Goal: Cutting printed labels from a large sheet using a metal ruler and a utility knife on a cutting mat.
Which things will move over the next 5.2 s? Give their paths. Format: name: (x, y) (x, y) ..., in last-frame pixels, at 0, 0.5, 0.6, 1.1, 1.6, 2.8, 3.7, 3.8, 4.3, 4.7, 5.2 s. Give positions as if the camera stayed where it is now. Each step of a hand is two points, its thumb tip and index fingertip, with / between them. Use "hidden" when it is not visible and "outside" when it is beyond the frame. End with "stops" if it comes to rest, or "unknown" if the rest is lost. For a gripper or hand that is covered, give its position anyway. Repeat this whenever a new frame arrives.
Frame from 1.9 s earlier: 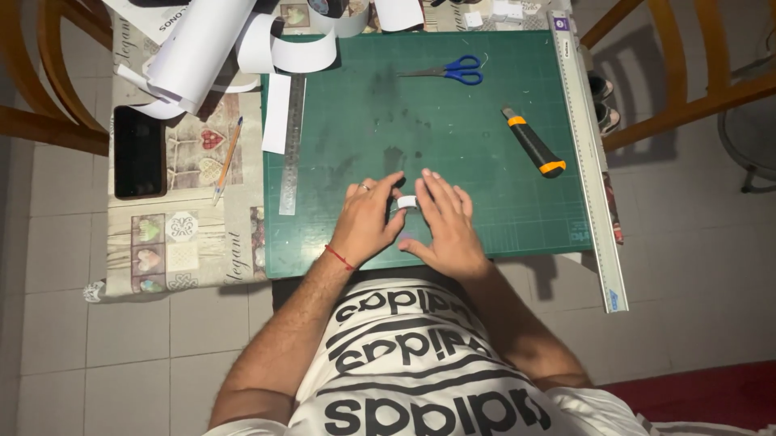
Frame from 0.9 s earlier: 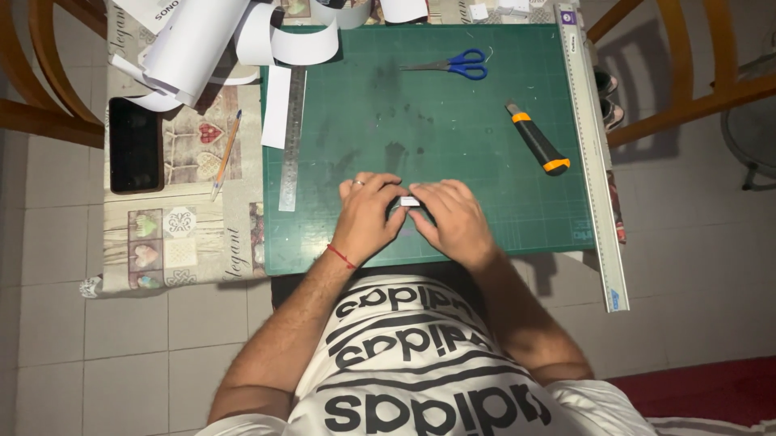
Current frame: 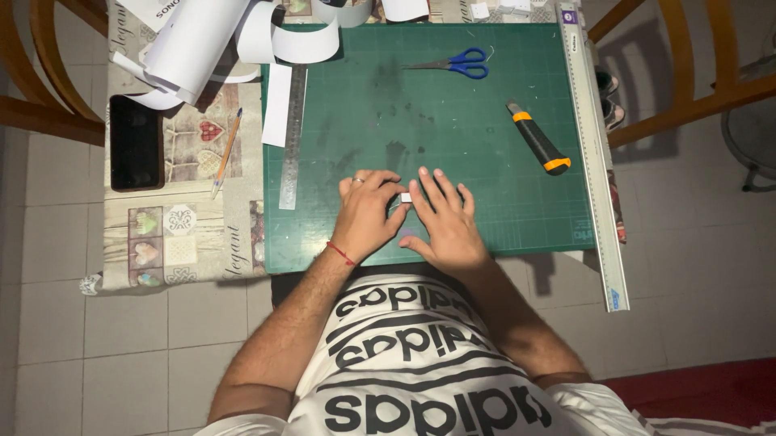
small white P1 label: (406, 197) (409, 199) (409, 198) (409, 198) (403, 200) (391, 162) (402, 185) stops
narrow white paper strip: (236, 79) (236, 79) (236, 79) (236, 79) (236, 79) hidden (387, 44) (392, 49) (405, 84) stops
left hand: (404, 209)/(405, 196) (407, 209)/(405, 200) (409, 208)/(405, 201) (407, 208)/(403, 200) (405, 209)/(402, 200) (253, 74)/(248, 80) (383, 77)/(388, 73) (387, 85)/(390, 84) (396, 108)/(394, 109) (396, 99)/(393, 100) (391, 75)/(391, 67)
right hand: (397, 245)/(409, 185) (415, 207)/(411, 198) (416, 207)/(417, 199) (411, 218)/(414, 181) (401, 228)/(404, 191) (406, 162)/(399, 155) (409, 166)/(398, 143) (414, 108)/(415, 85) (407, 77)/(408, 68) (413, 68)/(412, 57) (400, 84)/(410, 68)

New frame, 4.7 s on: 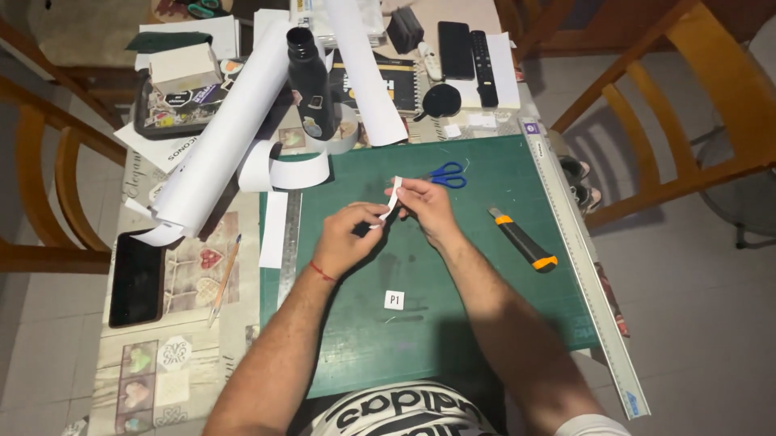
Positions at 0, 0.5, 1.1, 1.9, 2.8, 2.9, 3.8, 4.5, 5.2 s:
narrow white paper strip: (393, 201) (390, 201) (383, 213) (380, 204) (377, 232) (377, 233) (378, 206) hidden hidden
left hand: (382, 224)/(379, 226) (375, 205)/(375, 199) (378, 206)/(376, 204) (381, 208)/(377, 204) (379, 208)/(375, 206) (378, 208)/(375, 206) (379, 208)/(376, 206) (376, 212)/(383, 207) (380, 212)/(385, 202)
right hand: (397, 190)/(395, 179) (386, 204)/(394, 189) (383, 210)/(383, 195) (381, 210)/(377, 199) (381, 210)/(377, 203) (381, 210)/(377, 204) (380, 211)/(376, 204) (381, 207)/(375, 197) (379, 205)/(373, 194)

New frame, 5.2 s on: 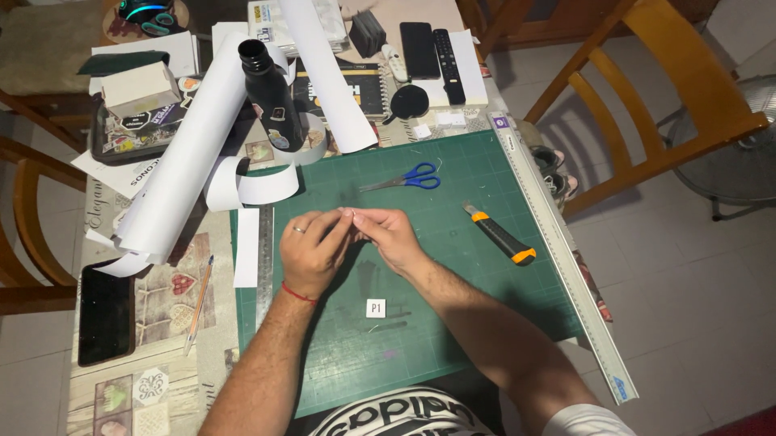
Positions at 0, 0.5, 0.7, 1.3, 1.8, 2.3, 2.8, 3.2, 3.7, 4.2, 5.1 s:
narrow white paper strip: hidden hidden (356, 222) (346, 231) (346, 224) (339, 222) (334, 208) (328, 204) (327, 205) (328, 206) (333, 214)
blue-handled scissors: (407, 179) (407, 179) (407, 179) (407, 179) (407, 179) (402, 182) (402, 195) (384, 214) (371, 227) (371, 230) (394, 188)
left hand: (350, 224)/(354, 213) (351, 227)/(352, 221) (353, 229)/(355, 225) (359, 226)/(351, 227) (356, 227)/(351, 221) (347, 223)/(345, 221) (334, 215)/(336, 211) (327, 212)/(329, 207) (326, 212)/(327, 207) (328, 213)/(331, 208) (341, 218)/(323, 204)
right hand: (351, 216)/(345, 205) (357, 215)/(351, 214) (358, 215)/(354, 217) (356, 217)/(352, 220) (362, 213)/(360, 214) (411, 190)/(413, 169) (415, 214)/(411, 200) (397, 233)/(395, 213) (389, 244)/(377, 228) (388, 243)/(377, 228) (408, 204)/(405, 196)

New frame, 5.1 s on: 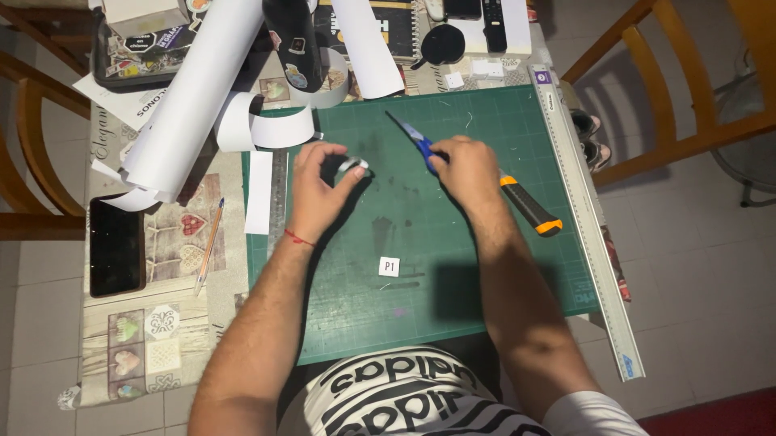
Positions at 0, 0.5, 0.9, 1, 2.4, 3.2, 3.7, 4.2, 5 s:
small white P1 label: (389, 266) (389, 266) (389, 266) (389, 266) (389, 266) (396, 256) (393, 199) stops
narrow white paper strip: (353, 165) (383, 165) (385, 185) (385, 185) (368, 192) (369, 193) hidden hidden hidden
blue-handled scissors: (420, 142) (429, 144) (437, 146) stops
left hand: (361, 170)/(343, 152) (372, 177)/(379, 170) (381, 194)/(389, 181) (388, 203)/(390, 182) (380, 229)/(380, 221) (393, 262)/(392, 253) (394, 203)/(394, 194) (393, 197)/(396, 181) (395, 198)/(395, 184)
right hand: (432, 161)/(429, 151) (394, 172)/(395, 137) (387, 180)/(392, 177) (388, 180)/(392, 178) (397, 192)/(395, 186) (391, 185)/(389, 175) (394, 217)/(402, 199) (389, 204)/(397, 189) (387, 199)/(386, 188)

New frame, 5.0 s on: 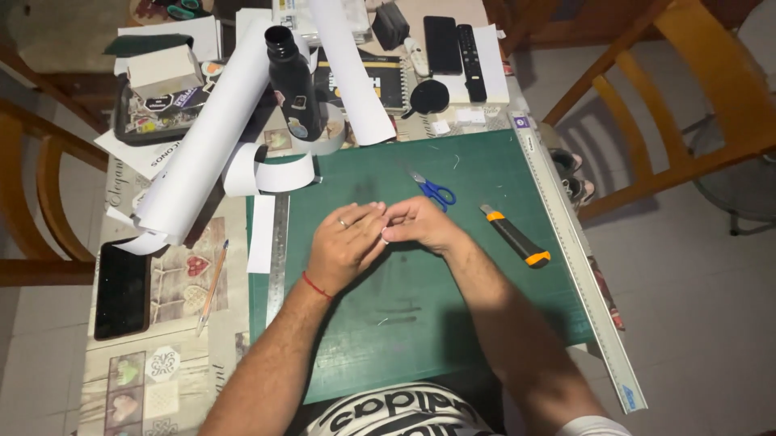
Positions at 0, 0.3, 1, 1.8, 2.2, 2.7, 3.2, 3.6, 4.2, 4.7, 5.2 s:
small white P1 label: (387, 233) (388, 238) (390, 237) (389, 213) (376, 217) (375, 218) (375, 213) (380, 215) (389, 210) (378, 209) (378, 208)
narrow white paper strip: hidden hidden hidden (373, 224) (361, 226) (360, 225) (360, 223) (360, 222) (376, 200) (375, 195) (372, 204)
left hand: (388, 234)/(388, 221) (389, 236)/(389, 223) (392, 239)/(391, 226) (353, 214)/(359, 189) (384, 223)/(374, 210) (379, 221)/(370, 212) (380, 223)/(373, 210) (379, 228)/(371, 205) (366, 216)/(364, 213) (375, 218)/(370, 200) (370, 219)/(368, 195)
right hand: (381, 236)/(380, 226) (380, 238)/(378, 231) (381, 254)/(374, 231) (388, 231)/(389, 203) (379, 228)/(373, 211) (377, 233)/(368, 207) (378, 226)/(379, 209) (384, 220)/(385, 207) (394, 213)/(393, 203) (382, 209)/(380, 201) (383, 206)/(383, 200)

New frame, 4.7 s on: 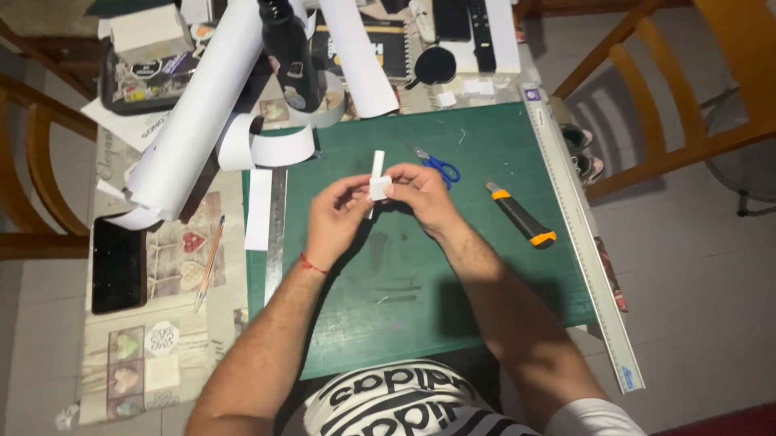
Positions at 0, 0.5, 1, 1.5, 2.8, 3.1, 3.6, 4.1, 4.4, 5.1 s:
narrow white paper strip: (377, 173) (374, 182) (375, 183) (372, 185) (385, 219) (387, 222) (391, 217) (381, 208) stops
left hand: (376, 197)/(372, 178) (372, 198)/(369, 173) (372, 212)/(373, 180) (378, 206)/(372, 185) (377, 206)/(379, 201) (383, 213)/(381, 199) (380, 212)/(387, 208) (377, 204)/(377, 202) stops
right hand: (384, 187)/(382, 180) (385, 185)/(385, 178) (382, 191)/(382, 182) (377, 202)/(379, 186) (380, 198)/(378, 189) (383, 197)/(382, 189) (386, 188)/(386, 185) (378, 188)/(381, 183) (377, 194)/(380, 184) (381, 205)/(382, 192)

